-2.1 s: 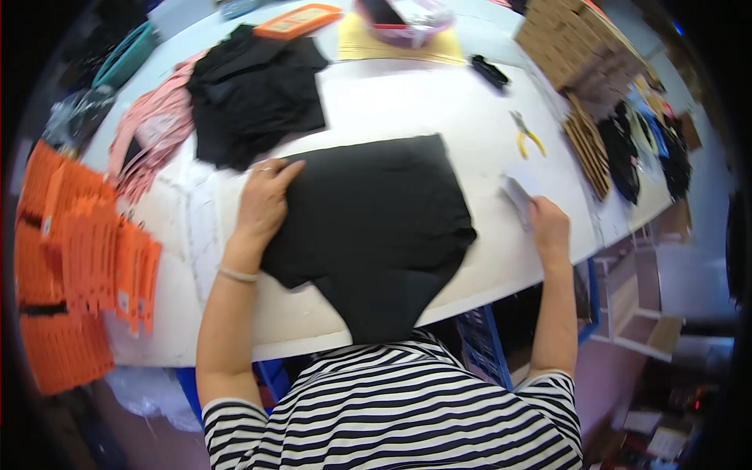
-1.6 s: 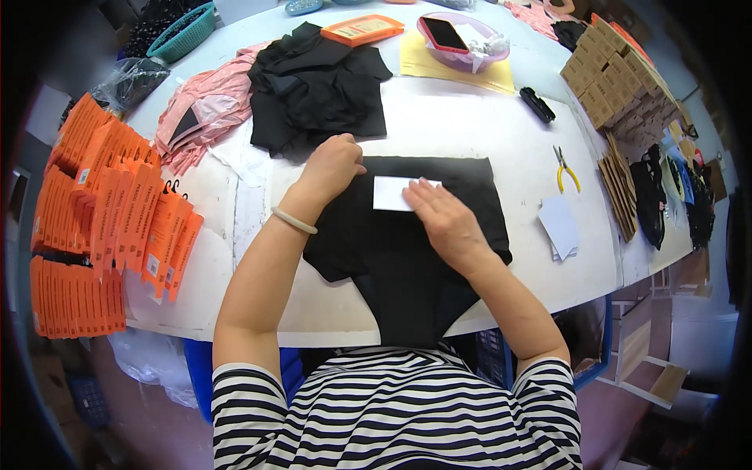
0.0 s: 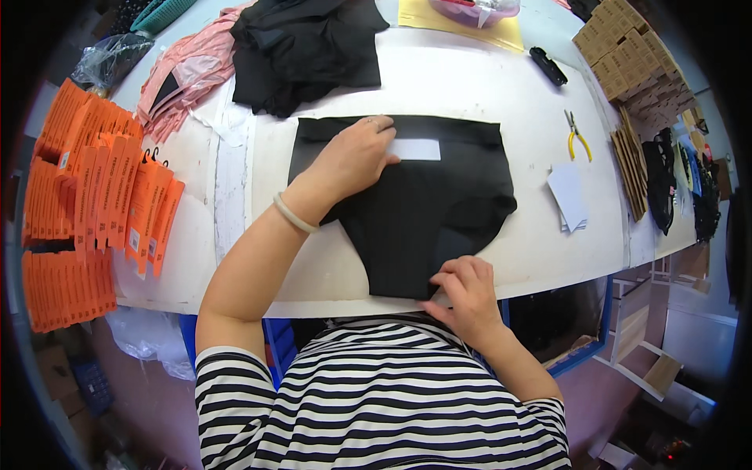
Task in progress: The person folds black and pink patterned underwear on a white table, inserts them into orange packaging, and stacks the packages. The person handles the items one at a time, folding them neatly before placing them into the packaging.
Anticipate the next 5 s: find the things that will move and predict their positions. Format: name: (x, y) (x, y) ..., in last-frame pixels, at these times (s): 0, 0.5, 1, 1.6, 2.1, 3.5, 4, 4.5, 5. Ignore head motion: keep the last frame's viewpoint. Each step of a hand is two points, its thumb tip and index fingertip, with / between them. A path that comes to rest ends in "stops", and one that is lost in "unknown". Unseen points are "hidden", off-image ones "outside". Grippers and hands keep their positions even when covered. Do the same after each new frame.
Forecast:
black underwear: (403, 194) (403, 200) (406, 248) (399, 230) (403, 231) (396, 249) (407, 246) (396, 246) (389, 252)
white paper card: (408, 149) (406, 140) (414, 195) hidden hidden hidden hidden hidden hidden
left hand: (392, 157)/(393, 133) (393, 147)/(393, 127) (398, 229)/(397, 186) (369, 234)/(386, 209) (373, 234)/(394, 218) (395, 259)/(406, 241) (391, 258)/(397, 237) (373, 260)/(383, 229) (315, 247)/(313, 236)
right hand: (424, 308)/(437, 279) (437, 303)/(446, 277) (458, 353)/(451, 342) (422, 190)/(425, 180) (415, 202)/(425, 187) (417, 244)/(430, 231) (511, 217)/(511, 209) (392, 253)/(410, 249) (385, 242)/(412, 247)

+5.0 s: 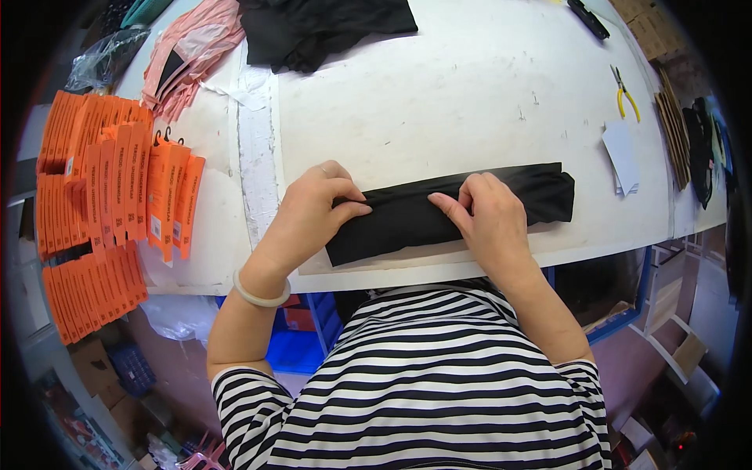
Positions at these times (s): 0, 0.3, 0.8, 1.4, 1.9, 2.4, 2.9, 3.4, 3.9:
black underwear: (444, 211) (446, 211) (459, 207) (499, 200) (497, 198) (496, 198) (501, 220) (495, 222) (492, 223)
left hand: (360, 210)/(357, 197) (363, 207)/(352, 197) (396, 207)/(395, 228) (458, 181)/(467, 200) (453, 227)/(456, 195) (465, 247)/(470, 190) (484, 200)/(471, 193) (491, 195)/(484, 186) (467, 198)/(473, 178)
right hand: (438, 200)/(469, 206) (430, 199)/(466, 201) (427, 201)/(461, 198) (462, 241)/(476, 166) (478, 189)/(475, 176) (479, 257)/(480, 226) (500, 271)/(488, 247) (501, 271)/(487, 249) (506, 268)/(495, 250)

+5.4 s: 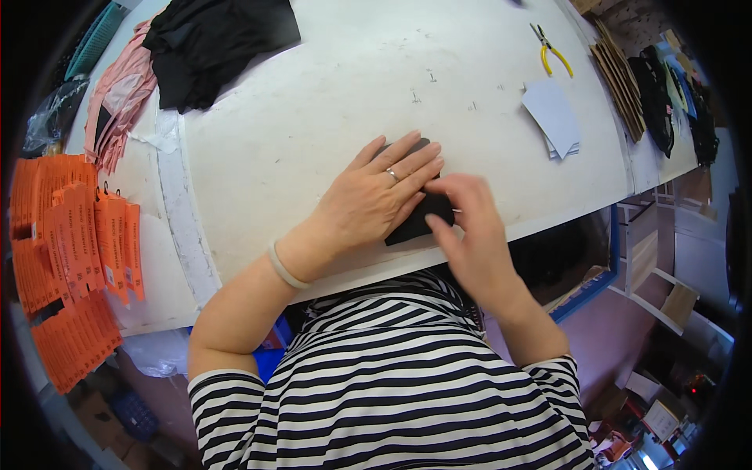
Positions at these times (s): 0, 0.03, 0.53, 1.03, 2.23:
black underwear: (417, 197) (415, 196) (411, 193) (414, 205) (438, 200)
left hand: (417, 197)/(436, 162) (416, 199)/(434, 163) (380, 158)/(377, 148) (413, 207)/(439, 184) (85, 205)/(49, 212)
right hand: (428, 230)/(429, 187) (428, 236)/(425, 194) (440, 224)/(430, 206) (465, 236)/(459, 225) (448, 191)/(445, 172)

